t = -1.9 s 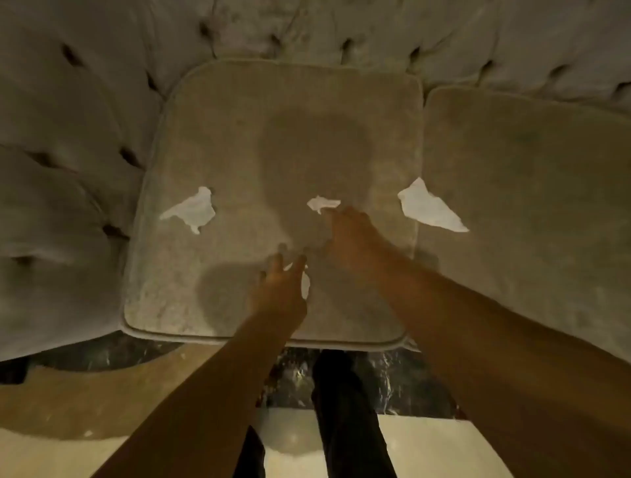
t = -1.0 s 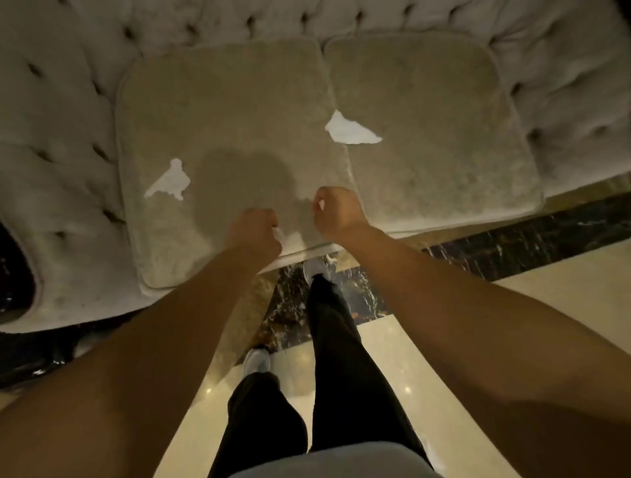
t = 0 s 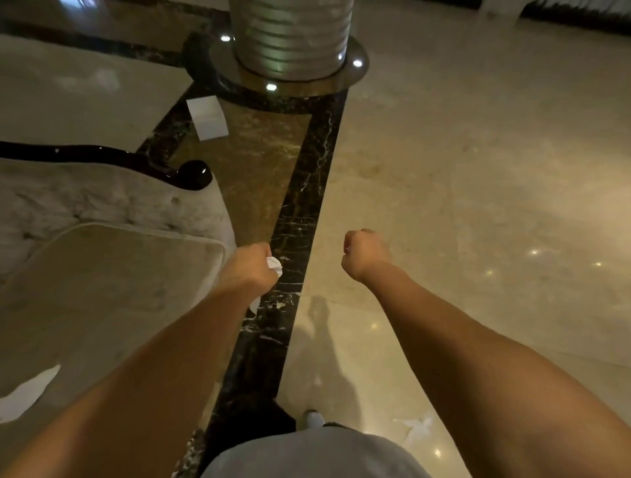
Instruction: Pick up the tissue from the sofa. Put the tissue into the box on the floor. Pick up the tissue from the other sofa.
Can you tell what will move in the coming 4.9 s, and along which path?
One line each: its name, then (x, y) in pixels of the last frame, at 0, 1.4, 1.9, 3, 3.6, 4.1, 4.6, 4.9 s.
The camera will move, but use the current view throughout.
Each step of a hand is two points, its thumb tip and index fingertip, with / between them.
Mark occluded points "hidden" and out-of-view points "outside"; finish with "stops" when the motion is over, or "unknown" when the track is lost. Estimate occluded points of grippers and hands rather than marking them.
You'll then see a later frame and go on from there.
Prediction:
crumpled white tissue: (272, 268) (232, 54) (201, 30) hidden hidden hidden hidden hidden
left hand: (272, 271)/(271, 260) (228, 46)/(225, 51) (198, 25)/(199, 33) (192, 77)/(188, 83) (222, 22)/(220, 23) (274, 57)/(275, 61) (254, 135)/(256, 139) (231, 228)/(232, 244)
right hand: (351, 254)/(347, 249) (263, 37)/(264, 42) (209, 12)/(209, 14) (191, 70)/(193, 74) (207, 8)/(199, 13) (247, 36)/(242, 41) (190, 110)/(179, 119) (164, 188)/(141, 203)

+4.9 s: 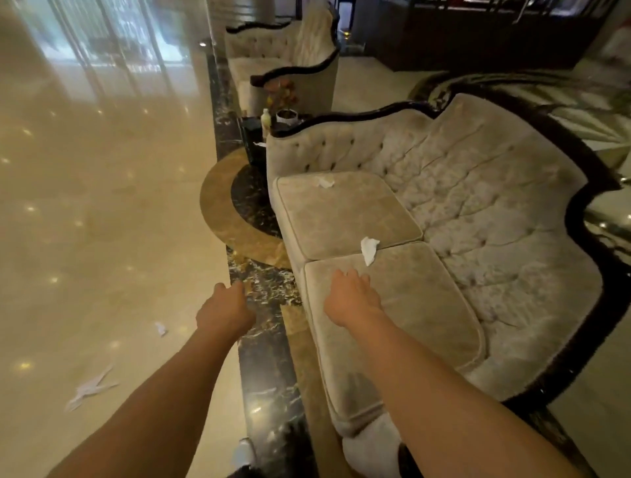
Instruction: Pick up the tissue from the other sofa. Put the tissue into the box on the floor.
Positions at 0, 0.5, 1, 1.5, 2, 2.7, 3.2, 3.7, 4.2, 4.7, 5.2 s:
jagged white tissue piece: (325, 182) (325, 182) (325, 182) (325, 182) hidden hidden outside outside outside outside outside
large triangular white tissue: (369, 249) (369, 249) (369, 249) (371, 255) (363, 252) (373, 261) outside hidden hidden hidden outside
left hand: (250, 309)/(240, 296) (327, 222)/(325, 216) (339, 195)/(338, 193) (332, 194)/(338, 187) (331, 195)/(329, 195) (349, 223)/(354, 226) outside outside outside outside outside
right hand: (328, 297)/(335, 279) (370, 238)/(377, 234) (369, 214)/(383, 211) (361, 236)/(373, 239) (357, 239)/(360, 242) (359, 241)/(365, 242) outside outside unknown

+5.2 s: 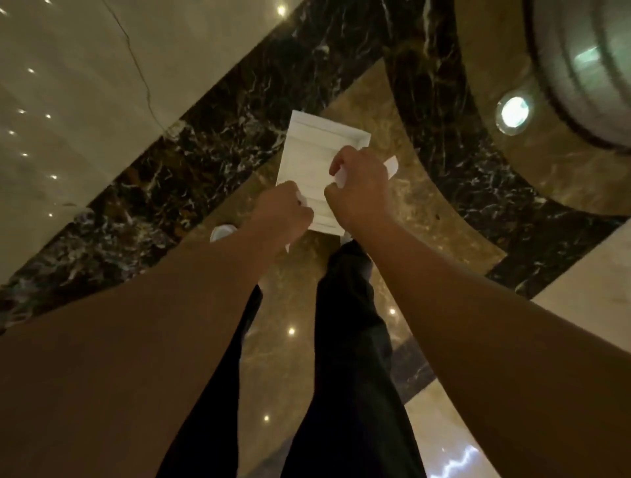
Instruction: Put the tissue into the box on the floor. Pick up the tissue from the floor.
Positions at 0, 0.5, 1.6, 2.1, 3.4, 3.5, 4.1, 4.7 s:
large triangular white tissue: (385, 169) (337, 154) hidden hidden hidden hidden hidden hidden
left hand: (308, 205)/(302, 201) (318, 191)/(304, 173) outside outside outside outside outside outside
right hand: (334, 185)/(335, 173) (367, 179)/(362, 158) unknown

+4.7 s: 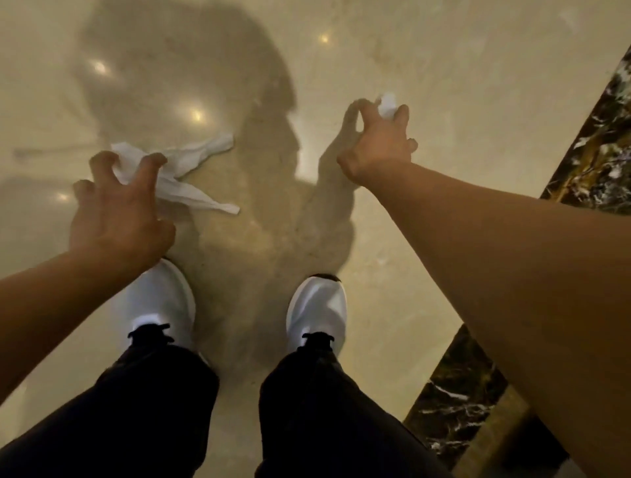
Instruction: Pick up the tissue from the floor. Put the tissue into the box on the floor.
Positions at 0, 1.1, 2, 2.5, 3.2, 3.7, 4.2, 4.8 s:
long twisted white tissue: (170, 172) hidden hidden hidden outside outside outside hidden
small folded white tissue scrap: (387, 105) hidden hidden hidden outside outside hidden hidden

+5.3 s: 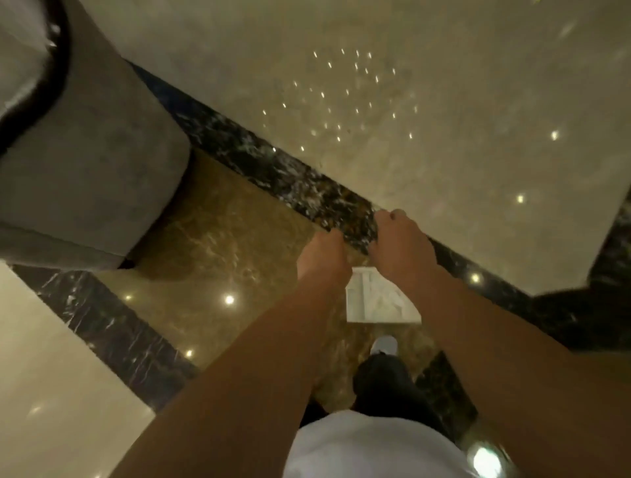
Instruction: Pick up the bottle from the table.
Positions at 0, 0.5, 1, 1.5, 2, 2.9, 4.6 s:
left hand: (341, 256)/(340, 241) outside outside outside outside outside outside
right hand: (372, 235)/(376, 219) outside outside outside outside outside outside

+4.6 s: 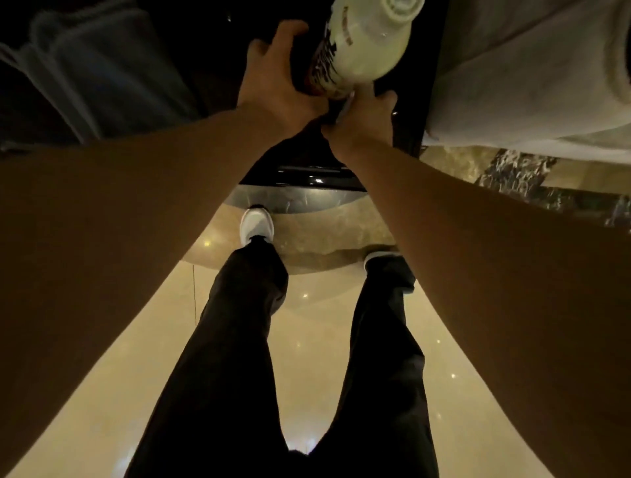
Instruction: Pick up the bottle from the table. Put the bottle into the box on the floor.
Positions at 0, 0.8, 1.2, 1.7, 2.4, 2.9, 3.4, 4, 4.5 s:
narrow white tissue scrap: (346, 106) (475, 205) outside outside outside outside outside outside outside
milk tea bottle: (357, 44) (576, 163) outside outside outside outside outside outside outside
left hand: (325, 100)/(301, 35) (477, 213)/(466, 150) outside outside outside outside outside outside outside
right hand: (325, 123)/(350, 84) (528, 180)/(523, 165) outside outside outside outside outside outside outside

